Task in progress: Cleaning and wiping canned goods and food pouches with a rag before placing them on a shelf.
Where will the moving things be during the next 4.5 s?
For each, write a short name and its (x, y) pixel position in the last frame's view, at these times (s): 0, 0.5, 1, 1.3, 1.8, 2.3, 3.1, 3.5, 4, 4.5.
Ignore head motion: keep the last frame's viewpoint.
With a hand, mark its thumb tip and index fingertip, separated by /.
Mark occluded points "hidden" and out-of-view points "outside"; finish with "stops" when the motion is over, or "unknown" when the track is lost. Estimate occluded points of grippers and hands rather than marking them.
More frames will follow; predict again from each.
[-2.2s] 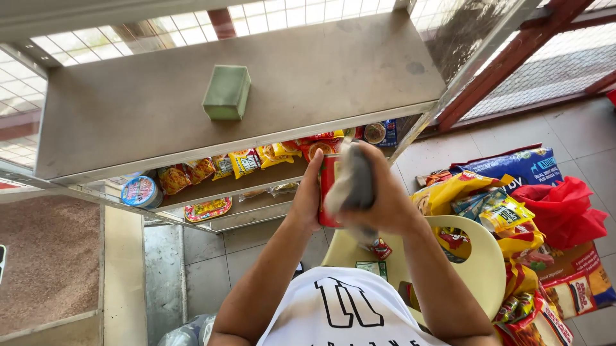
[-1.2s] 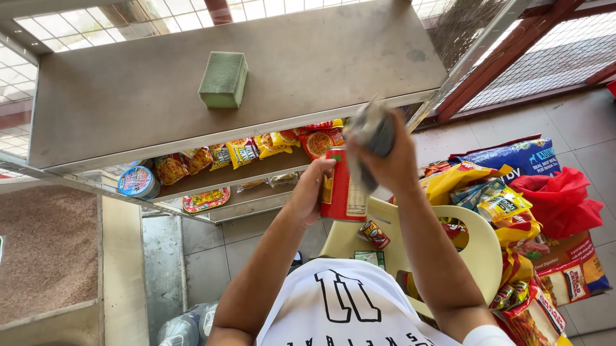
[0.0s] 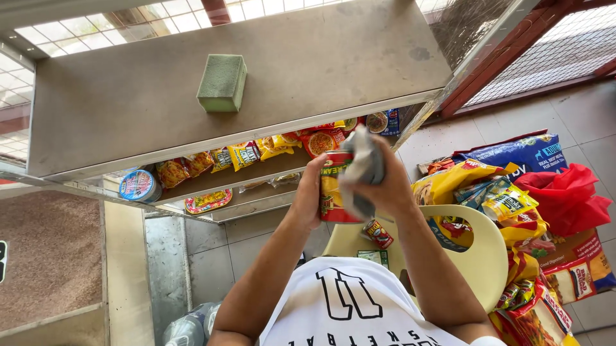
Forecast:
red can with yellow label picture: (337, 188) (339, 186) (350, 182) (352, 167) (340, 166) (329, 166) (342, 159) (331, 156) (332, 157) (315, 146)
grey rag: (362, 171) (367, 176) (406, 151) (412, 155) (357, 176) (412, 178) (377, 187) (362, 182) (387, 180) (342, 174)
left hand: (323, 151)/(347, 158) (341, 160)/(344, 155) (365, 207)/(354, 153) (366, 194)/(351, 137) (357, 189)/(348, 135) (341, 161)/(317, 143) (330, 140)/(350, 150) (324, 141)/(344, 150) (301, 135)/(324, 141) (296, 130)/(327, 134)
right hand: (339, 190)/(362, 137) (349, 217)/(365, 136) (428, 131)/(411, 129) (409, 147)/(394, 154) (350, 206)/(344, 168) (419, 172)/(419, 164) (371, 203)/(371, 167) (355, 213)/(355, 166) (383, 184)/(403, 155) (337, 194)/(330, 157)

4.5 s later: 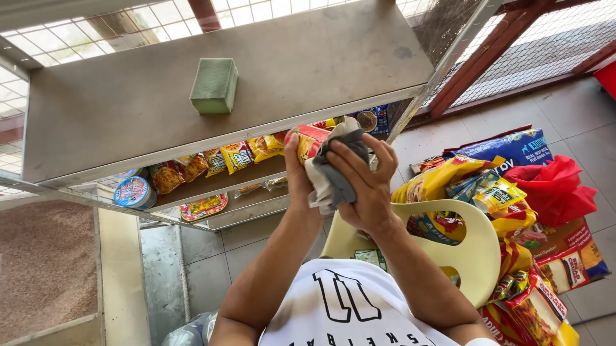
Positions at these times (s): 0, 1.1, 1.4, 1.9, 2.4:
grey rag: (337, 168) (337, 173) (342, 174) (338, 177) (343, 203)
left hand: (291, 128)/(320, 132) (288, 137)/(314, 139) (289, 132)/(313, 135) (291, 133)/(317, 137) (285, 131)/(304, 131)
right hand: (333, 188)/(324, 153) (334, 189)/(331, 155) (339, 186)/(337, 155) (333, 199)/(331, 160) (344, 211)/(338, 183)

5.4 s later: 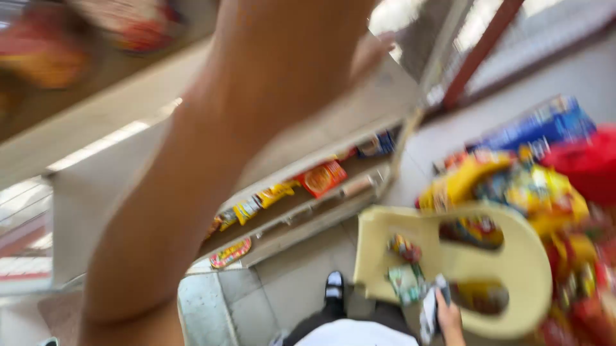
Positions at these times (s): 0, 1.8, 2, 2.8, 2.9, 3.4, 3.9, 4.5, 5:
grey rag: (433, 308) hidden hidden outside outside outside (356, 336) (389, 314) (412, 287)
red Mega sardines can: (405, 249) (334, 322) outside outside outside (278, 330) (329, 331) (368, 320) (381, 323)

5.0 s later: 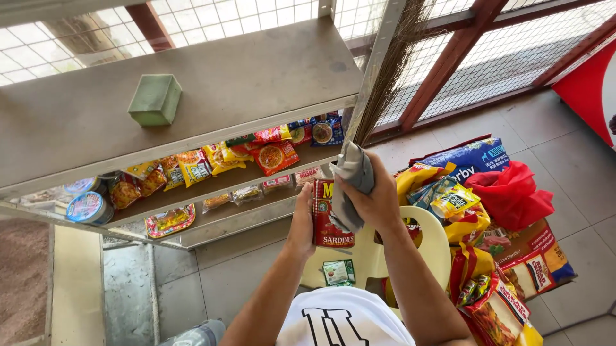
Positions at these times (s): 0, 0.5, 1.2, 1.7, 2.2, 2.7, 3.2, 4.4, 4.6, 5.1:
grey rag: (351, 183) (378, 195) (302, 182) (273, 160) (320, 146) (244, 177) (265, 152) (407, 229) (416, 261) (337, 239)
red Mega sardines can: (332, 214) (315, 184) (283, 188) (255, 192) (250, 179) (239, 173) (250, 184) (331, 201) (338, 215) (319, 234)
left hand: (306, 180)/(334, 185) (293, 166)/(307, 163) (274, 165)/(288, 155) (239, 164)/(255, 154) (230, 160)/(252, 156) (235, 159)/(254, 161) (240, 159)/(255, 152) (321, 170)/(345, 190) (328, 180)/(354, 208) (323, 205)/(340, 222)
right hand: (335, 182)/(349, 154) (383, 184)/(390, 173) (269, 202)/(315, 138) (251, 175)/(275, 129) (318, 113)/(342, 119) (233, 192)/(256, 138) (249, 168)/(265, 120) (428, 219)/(432, 214) (441, 261)/(438, 244) (320, 245)/(370, 212)

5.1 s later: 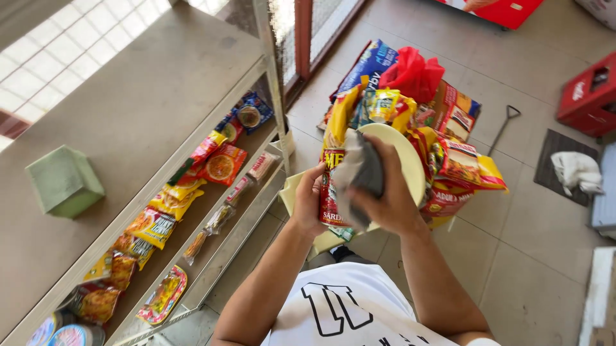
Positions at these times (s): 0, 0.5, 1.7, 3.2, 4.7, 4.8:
grey rag: (357, 177) (295, 185) (258, 203) (327, 92) (294, 131) (298, 152)
red Mega sardines can: (335, 188) (290, 218) hidden (317, 156) (300, 177) (310, 194)
left hand: (322, 163)/(343, 167) (283, 176)/(285, 156) (222, 195)/(242, 177) (290, 147)/(299, 138) (279, 158)/(290, 151) (287, 157)/(303, 151)
right hand: (348, 192)/(367, 137) (287, 210)/(291, 151) (263, 222)/(251, 161) (312, 77)/(312, 77) (289, 152)/(287, 114) (293, 172)/(289, 116)

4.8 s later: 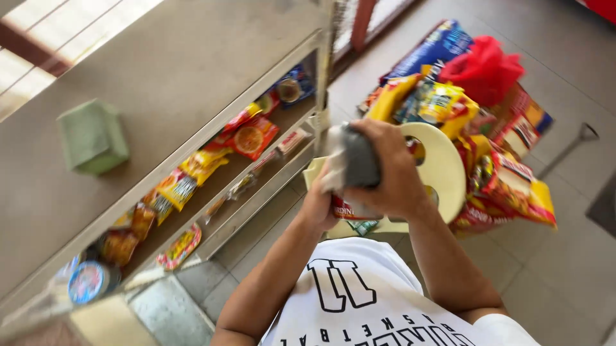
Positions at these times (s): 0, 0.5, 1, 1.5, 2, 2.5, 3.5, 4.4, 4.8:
grey rag: (351, 163) (458, 187) (364, 194) (355, 175) (342, 185) (375, 150) (323, 186) (337, 146) (338, 162)
red Mega sardines can: (350, 204) (376, 200) (337, 211) (337, 210) (331, 219) (322, 213) (311, 224) (295, 220) (279, 205)
left hand: (334, 159)/(352, 155) (372, 169)/(387, 174) (349, 166)/(364, 172) (320, 170)/(343, 175) (326, 175)/(336, 165) (309, 183)/(325, 174) (297, 190)/(310, 183) (279, 203)/(289, 182) (250, 183)/(279, 179)
right hand: (341, 184)/(351, 123) (477, 169)/(467, 169) (356, 200)/(393, 155) (343, 188)/(355, 153) (330, 200)/(354, 149) (367, 149)/(377, 130) (311, 196)/(317, 165) (330, 149)/(338, 127) (355, 180)/(345, 161)

